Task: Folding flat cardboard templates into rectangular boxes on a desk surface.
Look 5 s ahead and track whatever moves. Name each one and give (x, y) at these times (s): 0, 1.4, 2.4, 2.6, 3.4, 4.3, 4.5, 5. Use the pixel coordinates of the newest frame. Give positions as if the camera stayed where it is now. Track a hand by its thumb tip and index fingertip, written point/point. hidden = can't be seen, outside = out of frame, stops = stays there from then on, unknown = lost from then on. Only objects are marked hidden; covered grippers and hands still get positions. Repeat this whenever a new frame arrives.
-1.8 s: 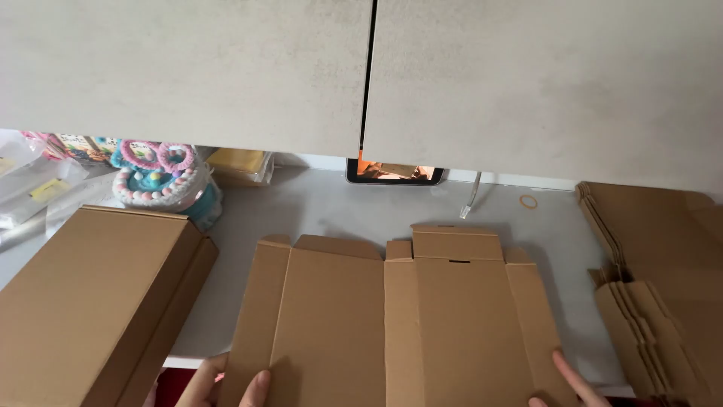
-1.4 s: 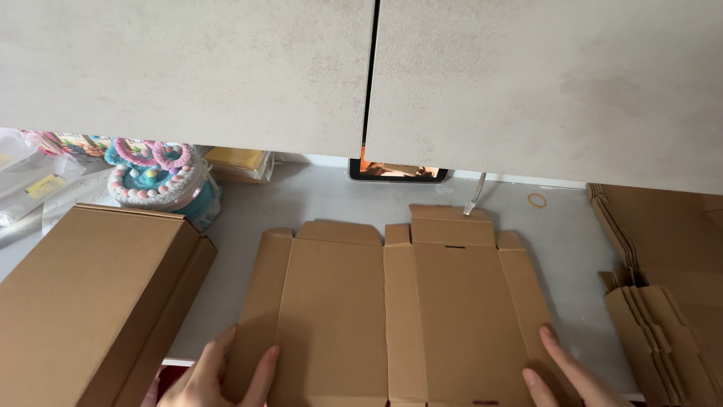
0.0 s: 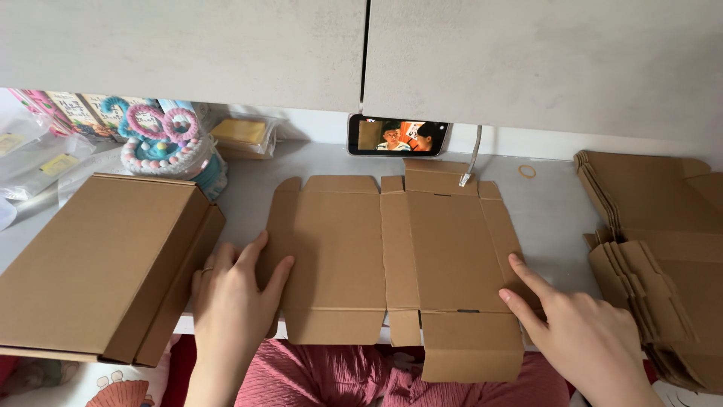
left hand: (287, 262)/(262, 237) (415, 316)/(404, 265) (392, 289)/(356, 217) (448, 271)/(409, 206) (395, 272)/(356, 215) (413, 209)/(410, 166) (413, 213)/(403, 177) (391, 215)/(364, 178)
right hand: (507, 299)/(513, 261) (425, 319)/(425, 270) (472, 274)/(467, 237) (420, 266)/(416, 220) (462, 267)/(461, 227) (427, 213)/(409, 174) (420, 213)/(409, 178) (429, 218)/(434, 190)

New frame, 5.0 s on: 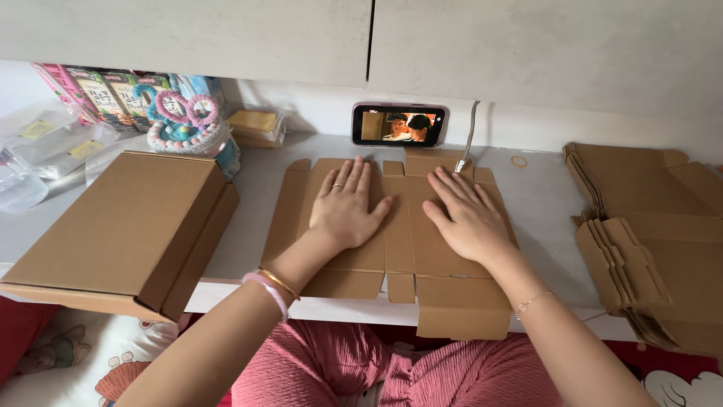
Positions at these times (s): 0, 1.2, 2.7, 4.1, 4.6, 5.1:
left hand: (391, 200)/(366, 168) (350, 211)/(319, 168) stops
right hand: (425, 203)/(431, 179) (525, 252)/(508, 234) (487, 197)/(474, 193) (555, 307)/(532, 282) (424, 303)/(404, 277) (488, 305)/(469, 281)

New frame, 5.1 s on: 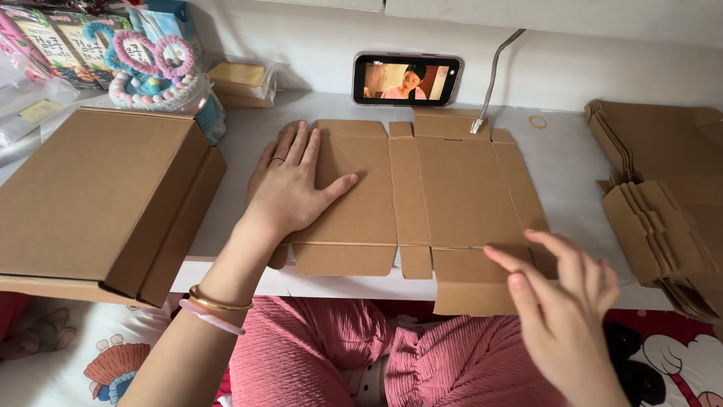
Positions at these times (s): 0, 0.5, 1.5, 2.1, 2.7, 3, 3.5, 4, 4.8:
right hand: (516, 278)/(492, 252) (503, 315)/(487, 279) (606, 288)/(586, 265) (441, 159)/(414, 146) (504, 166)/(466, 151) (530, 169)/(495, 152) (434, 150)/(410, 130) (477, 151)/(450, 133) (496, 167)/(481, 152)

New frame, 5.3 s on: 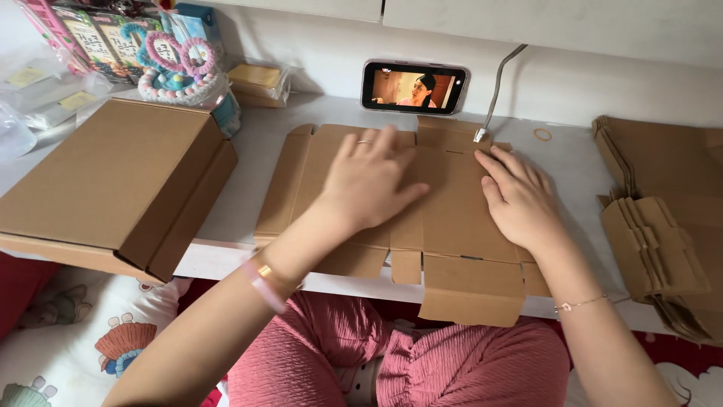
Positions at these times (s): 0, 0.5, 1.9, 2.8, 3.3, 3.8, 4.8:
left hand: (425, 188)/(409, 156) (445, 206)/(408, 170) (420, 180)/(386, 154) (441, 337)/(388, 254) (452, 331)/(402, 246) (347, 316)/(294, 246) (313, 311)/(275, 245)

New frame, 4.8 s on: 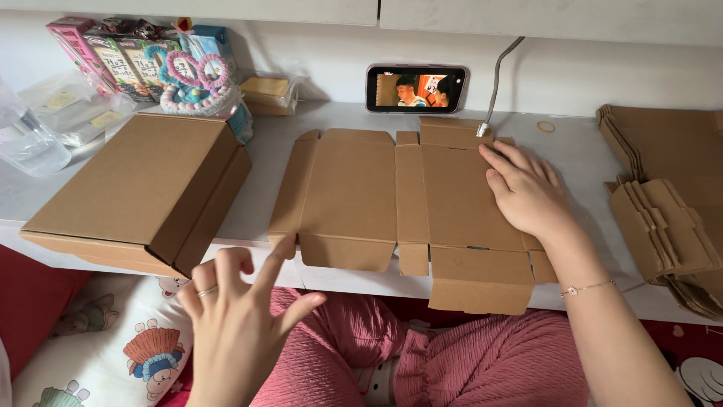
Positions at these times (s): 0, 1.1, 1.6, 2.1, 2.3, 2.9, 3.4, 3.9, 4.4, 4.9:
brown cardboard box template: (411, 194) (411, 194) (411, 194) (411, 194) (411, 194) (411, 194) (411, 194) (411, 197) (422, 207) (422, 307)
left hand: (324, 302)/(286, 240) (345, 159)/(316, 144) (342, 164)/(293, 142) (407, 177)/(353, 161) (444, 181)/(387, 164) (490, 209)/(435, 174) (358, 324)/(341, 224) (285, 249)/(285, 226) (273, 261)/(265, 237) (201, 250)/(171, 204)
right hand: (495, 172)/(483, 150) (489, 171)/(480, 149) (490, 171)/(479, 149) (490, 172)/(479, 151) (490, 171)/(479, 151) (490, 169)/(480, 148) (488, 239)/(476, 202) (481, 299)/(482, 256) (523, 291)/(521, 262) (626, 309)/(598, 260)

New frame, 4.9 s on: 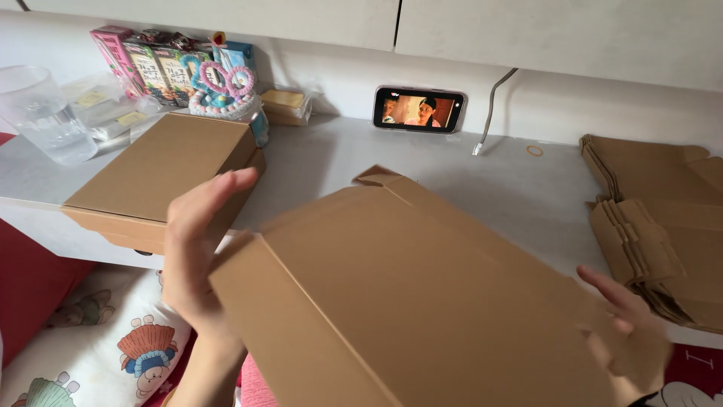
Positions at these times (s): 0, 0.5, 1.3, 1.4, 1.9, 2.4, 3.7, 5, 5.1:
brown cardboard box template: (424, 305) (476, 241) (419, 231) (416, 230) (417, 221) (416, 215) (412, 206) stops
left hand: (244, 228)/(229, 184) (397, 185)/(400, 197) (368, 177)/(356, 193) (363, 177)/(355, 192) (361, 175)/(353, 187) (353, 147)/(325, 140) (355, 294)/(350, 205) (347, 297)/(362, 178) (346, 298)/(358, 182)
right hand: (609, 319)/(584, 274) (570, 292)/(576, 257) (536, 307)/(530, 304) (538, 307)/(532, 303) (543, 294)/(551, 302) (541, 293)/(567, 270) (492, 300)/(493, 237) (485, 303)/(480, 194) (486, 302)/(482, 200)

